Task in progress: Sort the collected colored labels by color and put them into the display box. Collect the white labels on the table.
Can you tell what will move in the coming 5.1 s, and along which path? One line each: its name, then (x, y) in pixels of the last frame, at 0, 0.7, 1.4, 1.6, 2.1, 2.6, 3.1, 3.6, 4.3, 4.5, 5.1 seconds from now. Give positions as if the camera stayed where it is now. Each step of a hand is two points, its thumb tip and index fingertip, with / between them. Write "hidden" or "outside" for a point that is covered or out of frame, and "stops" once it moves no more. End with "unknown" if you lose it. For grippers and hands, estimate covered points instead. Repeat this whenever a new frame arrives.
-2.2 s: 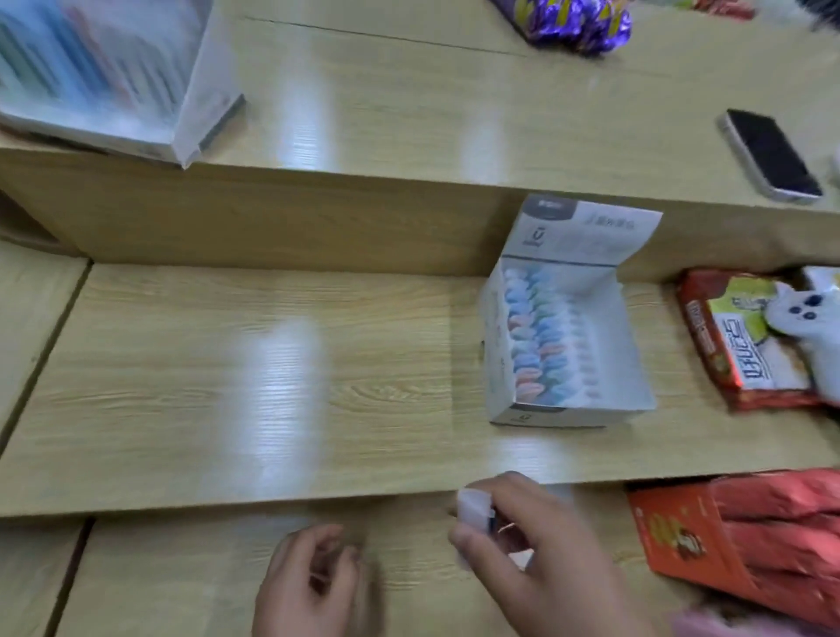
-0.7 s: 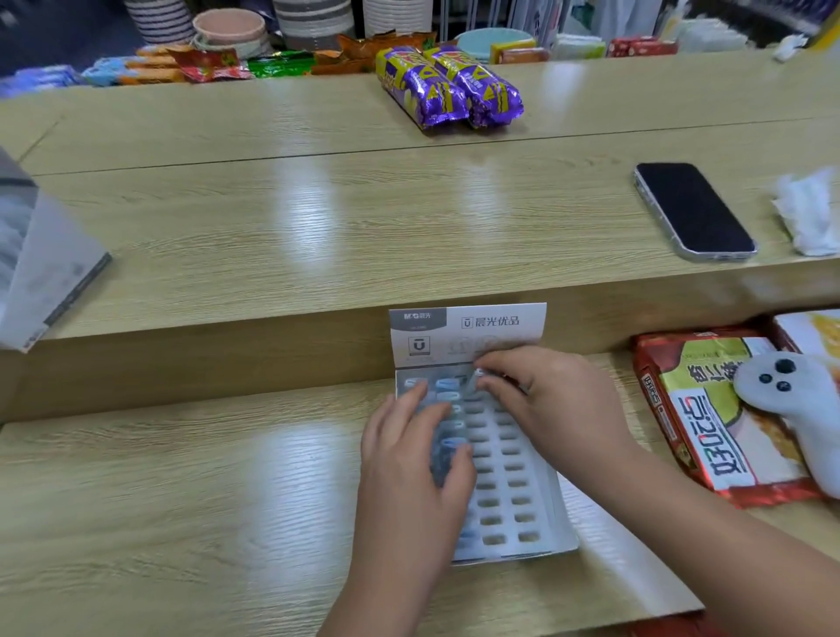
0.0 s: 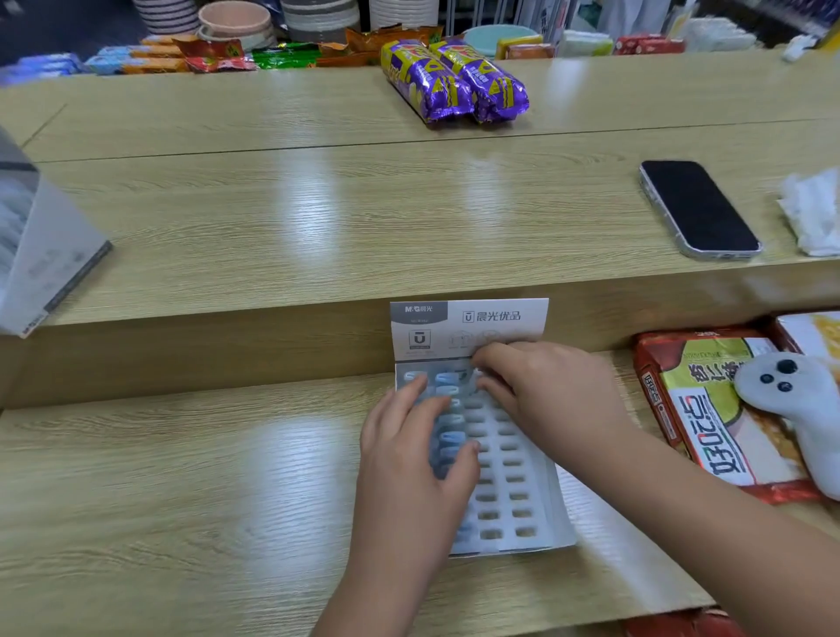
left hand: (474, 443)/(457, 397) (474, 444)/(457, 397) outside outside unknown
right hand: (475, 377)/(481, 367) (495, 385)/(483, 375) outside outside unknown

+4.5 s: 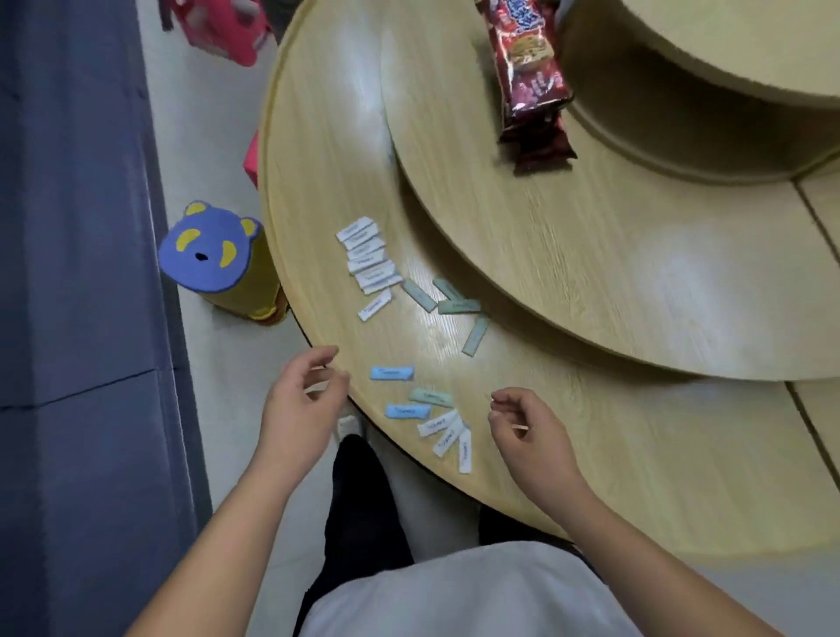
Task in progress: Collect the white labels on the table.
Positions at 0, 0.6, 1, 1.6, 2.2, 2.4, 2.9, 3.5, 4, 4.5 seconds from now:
bunch of white labels: (369, 260) (372, 258) (382, 260) (403, 262) (403, 264) (402, 266) (398, 278) (392, 278) (385, 295) (382, 301)
left hand: (342, 371)/(338, 348) (377, 256)/(358, 196) (389, 269)/(374, 212) (394, 273)/(392, 230) (395, 272)/(390, 255) (390, 272)/(387, 261) (393, 282)/(394, 281) (392, 275)/(391, 277) (394, 279)/(391, 289) (400, 289)/(392, 301)
right hand: (492, 413)/(491, 400) (364, 315)/(390, 312) (369, 292)/(405, 281) (391, 279)/(418, 270) (384, 274)/(388, 253) (382, 279)/(386, 255) (381, 295)/(381, 265) (381, 298)/(381, 284) (415, 276)/(420, 256) (417, 283)/(411, 262)

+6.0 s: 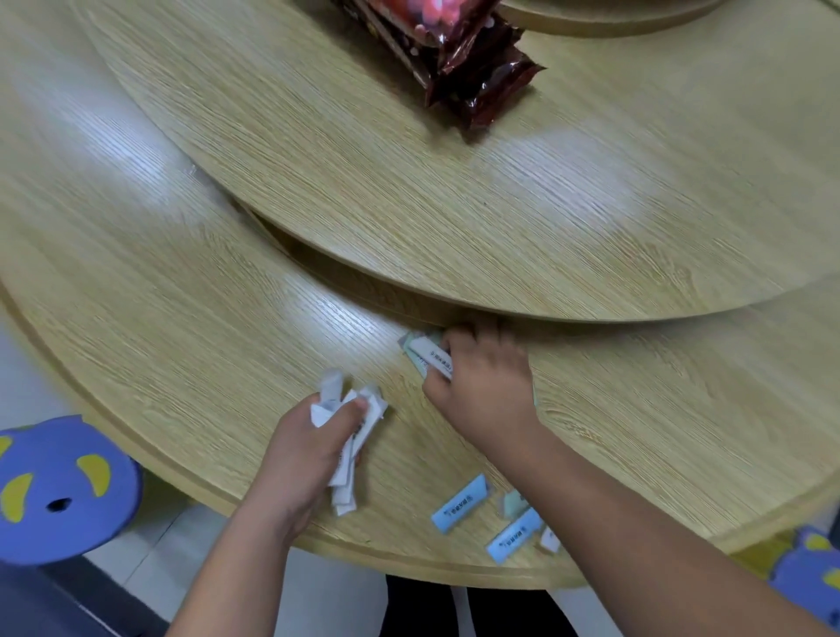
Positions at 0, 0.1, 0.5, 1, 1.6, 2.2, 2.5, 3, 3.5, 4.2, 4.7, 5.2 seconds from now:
bunch of white labels: (349, 431) (349, 435) (351, 440) (359, 440) (367, 423) (330, 433) (327, 446) (318, 454) (321, 457) (317, 457) (374, 480) (418, 490)
bunch of green and white labels: (427, 349) (428, 350) (428, 352) (444, 357) (513, 356) (408, 371) (406, 376) (400, 383) (395, 377) (375, 378) (400, 382) (657, 481)
left hand: (359, 399)/(350, 428) (361, 403)/(350, 432) (364, 406)/(353, 434) (373, 401)/(369, 429) (382, 390)/(376, 419) (343, 398)/(342, 418) (339, 410)/(332, 434) (330, 416)/(325, 439) (336, 423)/(323, 454) (330, 420)/(330, 439) (386, 451)/(392, 462) (429, 463)/(424, 462)
right hand: (442, 375)/(458, 360) (431, 379)/(449, 358) (423, 376)/(421, 346) (435, 400)/(436, 380) (523, 382)/(530, 383) (382, 379)/(438, 357) (361, 398)/(443, 339) (356, 410)/(435, 339) (370, 411)/(405, 350) (396, 411)/(398, 390) (435, 397)/(416, 376) (645, 503)/(646, 469)

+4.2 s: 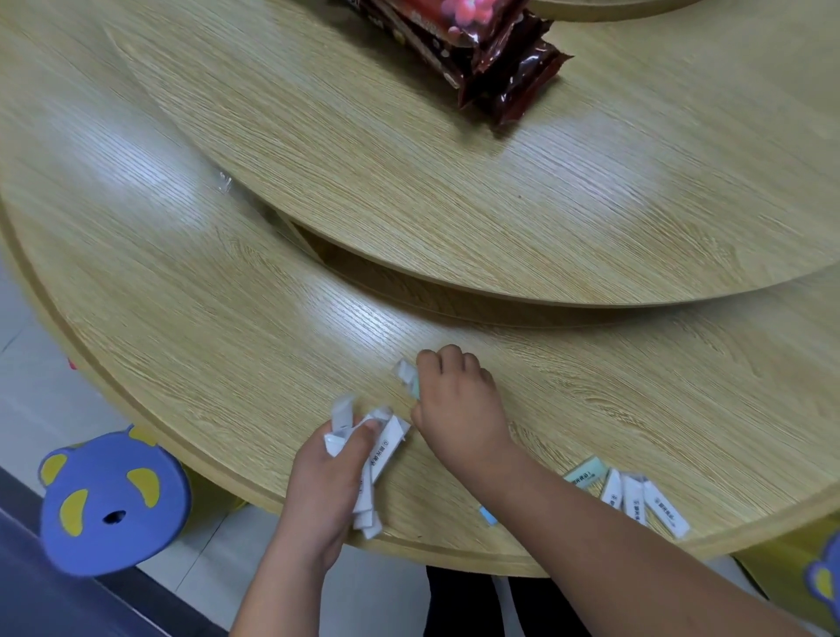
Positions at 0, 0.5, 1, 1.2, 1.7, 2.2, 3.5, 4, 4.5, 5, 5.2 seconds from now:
bunch of white labels: (367, 457) (424, 476) (466, 484) (480, 488) (504, 477) (496, 461) (480, 461) (482, 463) (476, 464) (505, 477) (503, 463)
bunch of green and white labels: (411, 377) (440, 379) (714, 462) (685, 488) (606, 470) (566, 457) (591, 409) (555, 393) (555, 407) (571, 501) (568, 489)
small blue label: (488, 515) (488, 515) (488, 515) (507, 495) (531, 452) (518, 434) (513, 443) (513, 443) (513, 443) (522, 441) (524, 432)
small blue label: (558, 527) (558, 527) (558, 527) (558, 527) (548, 502) (528, 489) (526, 518) stops
small white label: hidden hidden hidden hidden hidden hidden (507, 459) (507, 465) (501, 464) (532, 483) (528, 470)
left hand: (376, 420)/(378, 439) (433, 447)/(439, 458) (475, 457)/(469, 456) (487, 465)/(483, 458) (505, 458)/(505, 457) (501, 448)/(496, 445) (474, 432)/(478, 436) (476, 433)/(472, 432) (470, 431)/(479, 429) (514, 445)/(521, 441) (508, 432)/(523, 434)
right hand: (437, 407)/(437, 388) (474, 392)/(453, 373) (696, 485)/(694, 450) (677, 511)/(680, 480) (605, 479)/(613, 449) (547, 478)/(591, 426) (564, 426)/(577, 401) (539, 406)/(560, 377) (545, 425)/(549, 389) (536, 494)/(542, 455) (531, 479)/(535, 429)

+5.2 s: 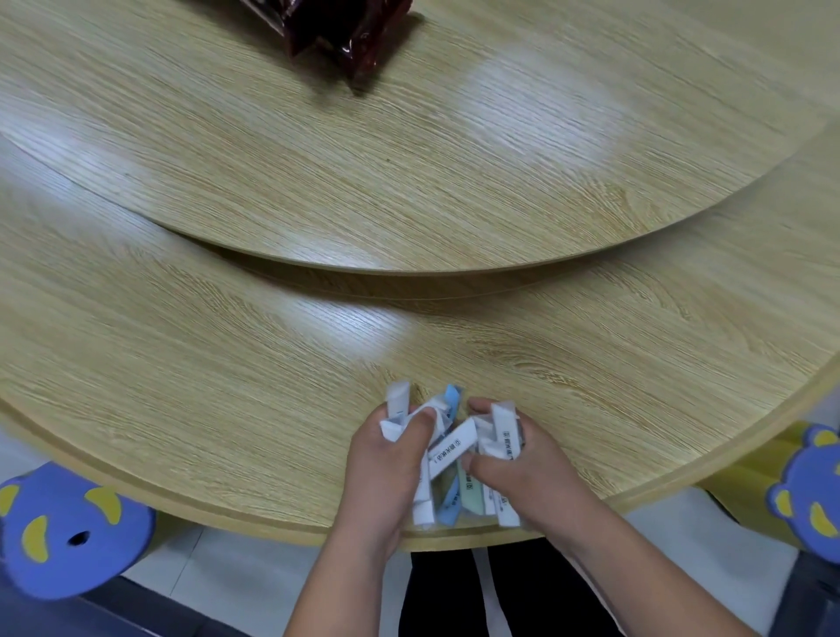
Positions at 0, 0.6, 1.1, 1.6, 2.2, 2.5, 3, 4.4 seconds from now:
bunch of white labels: (424, 443) (439, 450) (388, 491) (413, 484) (403, 468) (399, 478) (490, 425) outside
bunch of green and white labels: (492, 460) (498, 473) (519, 512) (478, 504) (479, 485) (495, 460) (594, 446) outside
small blue label: (449, 407) (431, 441) (417, 469) (417, 461) (418, 452) (418, 447) hidden hidden
small blue label: (450, 499) (455, 495) (458, 492) (440, 504) (430, 490) (428, 493) (521, 441) outside
small white label: (451, 447) (469, 454) (421, 506) (453, 441) (487, 355) (487, 355) (487, 355) hidden
left hand: (430, 410)/(441, 411) (443, 420)/(452, 409) (402, 460)/(406, 453) (426, 469)/(427, 444) (411, 452)/(386, 422) (409, 461)/(382, 442) (502, 405)/(495, 389) outside
right hand: (456, 455)/(458, 403) (461, 469)/(459, 419) (492, 506)/(497, 464) (448, 496)/(445, 463) (456, 479)/(445, 449) (472, 456)/(464, 422) (573, 438)/(567, 394) outside

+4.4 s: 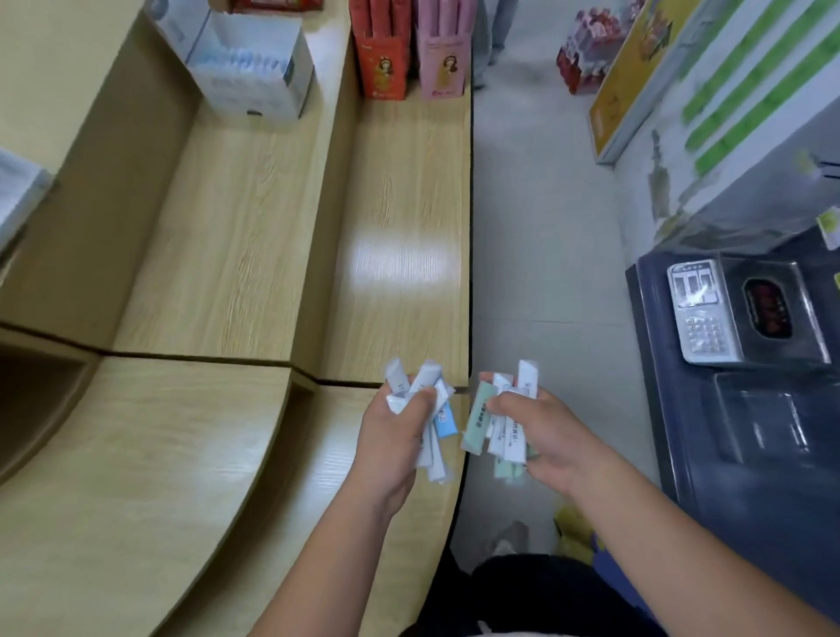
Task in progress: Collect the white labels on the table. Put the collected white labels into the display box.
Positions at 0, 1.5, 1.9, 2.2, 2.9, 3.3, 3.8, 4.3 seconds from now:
bunch of white labels: (423, 410) (374, 180) (369, 177) (375, 177) (394, 181) (373, 153) stops
bunch of green and white labels: (504, 420) (379, 175) (381, 185) (389, 179) (387, 183) (400, 159) stops
small blue label: (445, 419) (390, 171) hidden hidden hidden hidden hidden hidden
small white label: hidden hidden hidden hidden hidden (342, 61) outside (221, 25)
small white label: hidden hidden hidden hidden hidden (348, 105) (227, 8) (224, 20)
left hand: (432, 395)/(445, 396) (373, 173)/(370, 168) (377, 167)/(363, 176) (379, 168)/(364, 182) (366, 184)/(361, 185) (348, 103)/(344, 100) (228, 12)/outside (221, 24)/(216, 8)
right hand: (482, 407)/(474, 378) (379, 153)/(371, 151) (373, 163)/(360, 154) (379, 159)/(360, 152) (373, 159)/(366, 157) (346, 72)/(335, 58) outside (217, 28)/(212, 18)

